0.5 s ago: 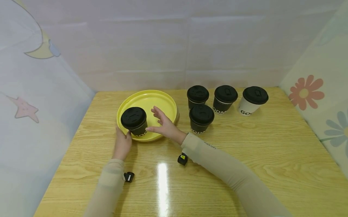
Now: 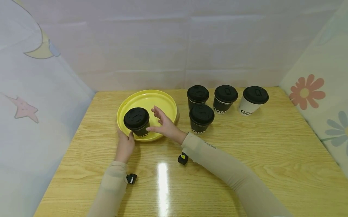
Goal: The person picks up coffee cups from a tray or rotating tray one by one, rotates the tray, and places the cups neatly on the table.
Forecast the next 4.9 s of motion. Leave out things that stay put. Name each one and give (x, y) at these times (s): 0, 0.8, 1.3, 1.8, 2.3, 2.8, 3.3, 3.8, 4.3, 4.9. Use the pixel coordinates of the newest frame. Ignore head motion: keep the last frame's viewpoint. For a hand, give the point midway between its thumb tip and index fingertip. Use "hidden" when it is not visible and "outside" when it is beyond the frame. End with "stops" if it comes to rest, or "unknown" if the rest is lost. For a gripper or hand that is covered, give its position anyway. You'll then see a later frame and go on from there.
black lidded coffee cup: (138, 122) (140, 122) (143, 122) (144, 122) (143, 123) (143, 121) (148, 117) (154, 114) (165, 112) (187, 108)
right hand: (154, 116) (154, 117) (154, 117) (151, 119) (146, 122) (146, 121) (151, 115) (157, 113) (167, 110) (189, 106)

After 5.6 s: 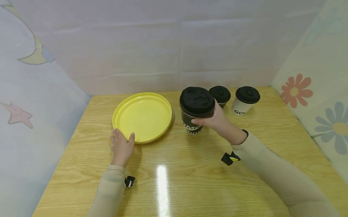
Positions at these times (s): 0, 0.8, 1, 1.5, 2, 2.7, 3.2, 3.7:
black lidded coffee cup: (196, 108) (217, 105) (225, 104) (234, 106) (235, 110) (231, 114) (229, 116) (227, 116)
right hand: (198, 107) (216, 106) (224, 105) (233, 109) (234, 113) (230, 114) (229, 115) (226, 115)

